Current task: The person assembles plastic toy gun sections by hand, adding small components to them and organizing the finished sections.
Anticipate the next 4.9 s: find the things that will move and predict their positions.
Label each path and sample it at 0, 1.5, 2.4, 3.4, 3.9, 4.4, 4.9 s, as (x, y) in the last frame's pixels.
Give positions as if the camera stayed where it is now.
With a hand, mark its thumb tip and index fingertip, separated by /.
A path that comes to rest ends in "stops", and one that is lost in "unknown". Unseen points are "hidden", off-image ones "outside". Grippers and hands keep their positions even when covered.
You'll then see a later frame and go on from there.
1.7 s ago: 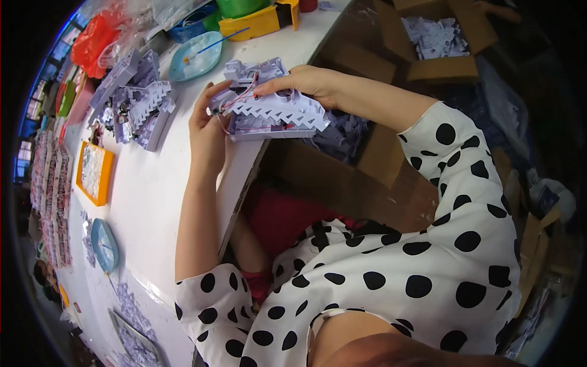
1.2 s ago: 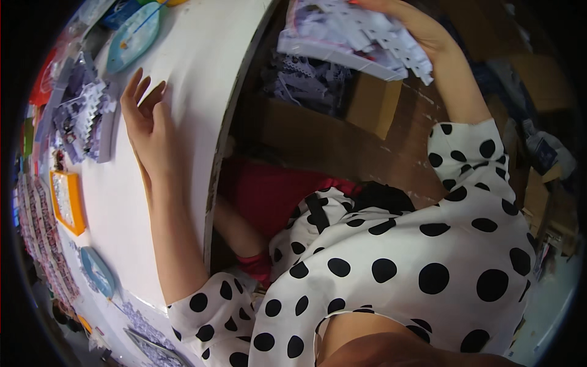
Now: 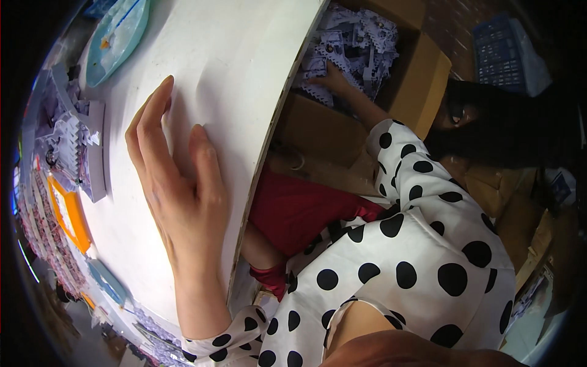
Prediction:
lavender wired toy gun section: (34, 127) (34, 127) (45, 100) (181, 272) (184, 293) (188, 297) (187, 281)
left hand: (188, 131)/(169, 84) (170, 283)/(145, 286) (190, 308)/(171, 306) (187, 292)/(166, 288) (214, 297)/(182, 304) (188, 306)/(175, 306) (171, 284)/(162, 283)
right hand: (306, 82)/(317, 62) (146, 172)/(118, 146) unknown

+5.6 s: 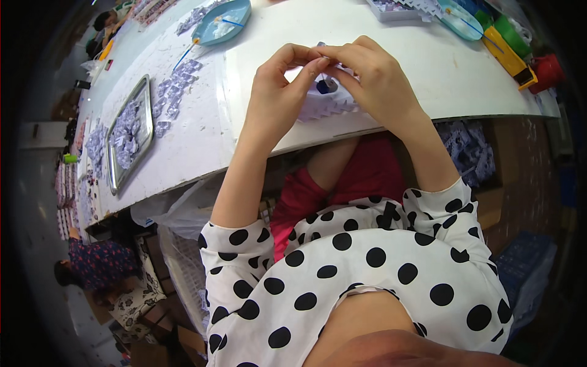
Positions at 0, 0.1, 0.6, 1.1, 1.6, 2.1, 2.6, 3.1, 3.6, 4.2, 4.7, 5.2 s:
lavender wired toy gun section: (332, 97) (332, 97) (332, 97) (332, 97) (332, 97) (319, 84) (343, 61) (344, 55) stops
small gray motor with blue cap: (324, 86) (323, 85) (308, 64) (286, 105) (288, 120) (292, 123) (310, 93) (286, 111) (290, 111) (286, 123) (287, 127) (283, 111)
small lavender gearbox base: hidden hidden hidden hidden hidden hidden (186, 100) (280, 123) (285, 124) (279, 132) (280, 134) (276, 122)
small lavender gearbox cover: hidden hidden hidden hidden hidden hidden hidden hidden hidden hidden (167, 44) (245, 114)
left hand: (325, 65)/(320, 57) (325, 70)/(316, 58) (322, 73)/(301, 52) (272, 109)/(278, 99) (277, 121)/(280, 115) (197, 101)/(190, 96) (192, 112)/(180, 99) (280, 135)/(269, 105) (261, 114)/(252, 88) (177, 40)/(180, 26) (165, 46)/(164, 40) (229, 128)/(237, 110)
right hand: (332, 70)/(319, 50) (331, 63)/(323, 48) (339, 50)/(332, 34) (294, 117)/(288, 95) (297, 130)/(287, 112) (309, 131)/(295, 120) (320, 104)/(312, 93) (300, 116)/(292, 105) (305, 117)/(297, 107) (300, 131)/(296, 116) (297, 141)/(296, 121) (298, 118)/(294, 108)

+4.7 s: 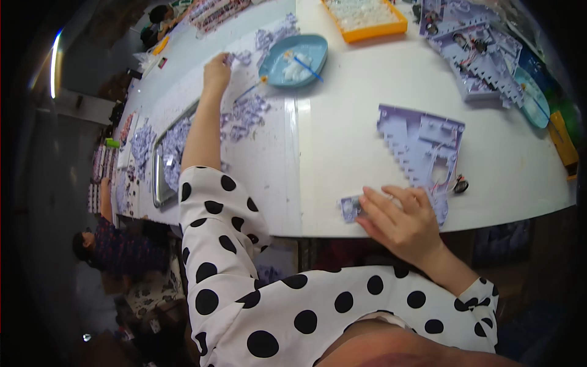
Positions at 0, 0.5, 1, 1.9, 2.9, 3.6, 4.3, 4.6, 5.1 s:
lavender wired toy gun section: (425, 149) (425, 149) (425, 149) (425, 149) (425, 149) (439, 160) (453, 166) (524, 146) (540, 162)
small gray motor with blue cap: (358, 203) (358, 188) (357, 185) hidden hidden hidden hidden hidden hidden
small lavender gearbox base: (349, 209) (349, 197) (349, 195) (343, 197) (334, 184) (414, 111) hidden hidden hidden
small lavender gearbox cover: (228, 60) (316, 177) (317, 178) (343, 186) (334, 178) (418, 107) hidden hidden hidden
left hand: (226, 62)/(226, 55) (297, 187)/(309, 173) (310, 195)/(314, 177) (325, 205)/(323, 187) (334, 192)/(334, 172) (412, 119)/(409, 94) (423, 118)/(419, 107) (455, 111)/(452, 91) (421, 148)/(424, 126)
right hand: (364, 218)/(368, 200) (370, 196)/(369, 188) (372, 192)/(368, 182) (370, 186)/(377, 179) (359, 181)/(360, 173) (450, 200)/(469, 178) (453, 228)/(472, 192) (536, 179)/(537, 163) (540, 130)/(549, 116)

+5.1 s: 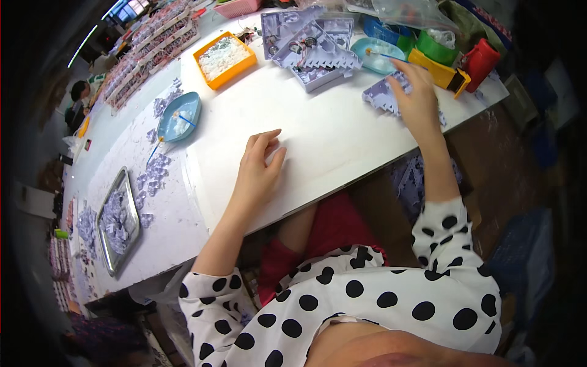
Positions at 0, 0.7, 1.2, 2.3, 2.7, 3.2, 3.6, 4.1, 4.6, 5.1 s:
lavender wired toy gun section: (314, 51) (315, 56) (272, 155) (250, 161) stops
small gray motor with blue cap: hidden hidden (254, 168) (217, 190) (212, 191) (217, 202) (227, 211) (229, 202) (229, 205) (238, 203)
small lavender gearbox base: hidden hidden hidden hidden hidden hidden (150, 197) (151, 192) (221, 222) (221, 220)
left hand: (283, 150)/(280, 132) (274, 144)/(273, 128) (223, 171)/(222, 161) (214, 171)/(221, 166) (209, 199)/(209, 183) (210, 207)/(209, 195) (211, 200)/(210, 192) (167, 186)/(150, 185) (245, 213)/(222, 205) (245, 220)/(228, 203)
right hand: (391, 77)/(396, 61) (354, 43)/(350, 40) (298, 112)/(291, 112) (227, 177)/(216, 168) (216, 193)/(210, 184) (224, 206)/(214, 194) (238, 212)/(225, 202) (242, 203)/(230, 195) (241, 209)/(234, 203) (250, 201)/(244, 196)

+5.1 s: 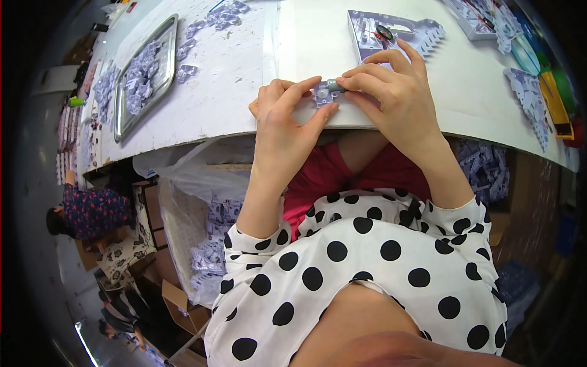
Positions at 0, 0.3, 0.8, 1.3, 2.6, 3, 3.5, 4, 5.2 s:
small gray motor with blue cap: (335, 85) (337, 87) (334, 87) (328, 99) (337, 82) hidden hidden hidden hidden
small lavender gearbox base: (325, 95) (325, 97) (326, 95) (324, 100) (342, 97) (344, 98) (347, 99) (358, 95) (327, 73)
small lavender gearbox cover: hidden hidden hidden hidden (301, 81) (318, 85) (321, 83) (329, 84) (305, 64)
left hand: (330, 111)/(318, 81) (297, 82)/(284, 57) outside outside (295, 105)/(289, 79) (297, 107)/(292, 82) (301, 109)/(302, 89) (313, 109)/(316, 90) (307, 74)/(304, 57)
right hand: (352, 91)/(348, 82) (348, 97)/(349, 87) (342, 103)/(344, 86) (336, 116)/(342, 95) (352, 88)/(350, 78) (359, 84)/(357, 73) (357, 91)/(357, 79) (356, 93)/(353, 80) (329, 71)/(323, 50)

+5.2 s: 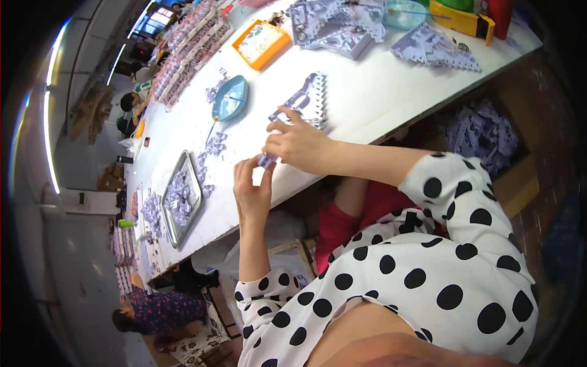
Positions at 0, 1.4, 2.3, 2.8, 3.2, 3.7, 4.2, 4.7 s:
lavender wired toy gun section: (433, 50) (433, 50) (430, 57) (413, 71) (387, 74) (397, 68) (393, 81) (319, 89)
lavender wired toy gun section: (305, 105) (312, 111) stops
left hand: (271, 162)/(262, 153) (327, 143)/(298, 114) (434, 96)/(428, 68) (432, 101)/(430, 89) (398, 96)/(393, 76) (384, 87)/(382, 60) (355, 57)/(343, 30) (292, 86)/(290, 75)
right hand: (282, 154)/(270, 143) (482, 61)/(492, 49) (462, 66)/(459, 66) (457, 84)/(450, 82) (426, 78)/(419, 76) (434, 81)/(427, 77) (435, 84)/(428, 82) (343, 51)/(338, 55)

